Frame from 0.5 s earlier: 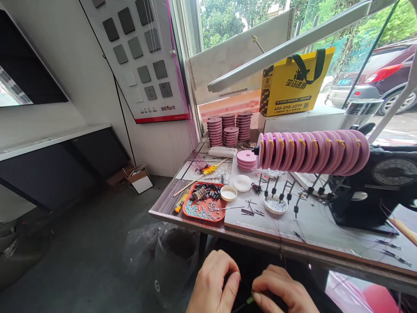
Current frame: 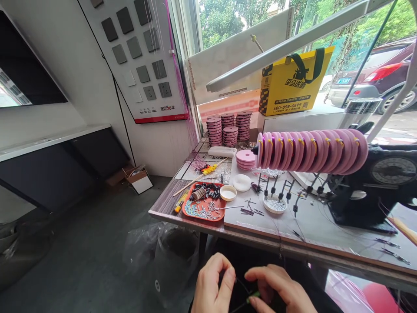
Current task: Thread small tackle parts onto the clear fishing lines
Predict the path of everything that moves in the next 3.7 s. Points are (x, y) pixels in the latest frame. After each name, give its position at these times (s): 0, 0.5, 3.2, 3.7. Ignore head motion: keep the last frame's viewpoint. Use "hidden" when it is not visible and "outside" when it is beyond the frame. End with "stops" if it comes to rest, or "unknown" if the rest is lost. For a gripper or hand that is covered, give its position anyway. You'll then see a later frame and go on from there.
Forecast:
green-handled threading tool: hidden (256, 294) (291, 202) (291, 202)

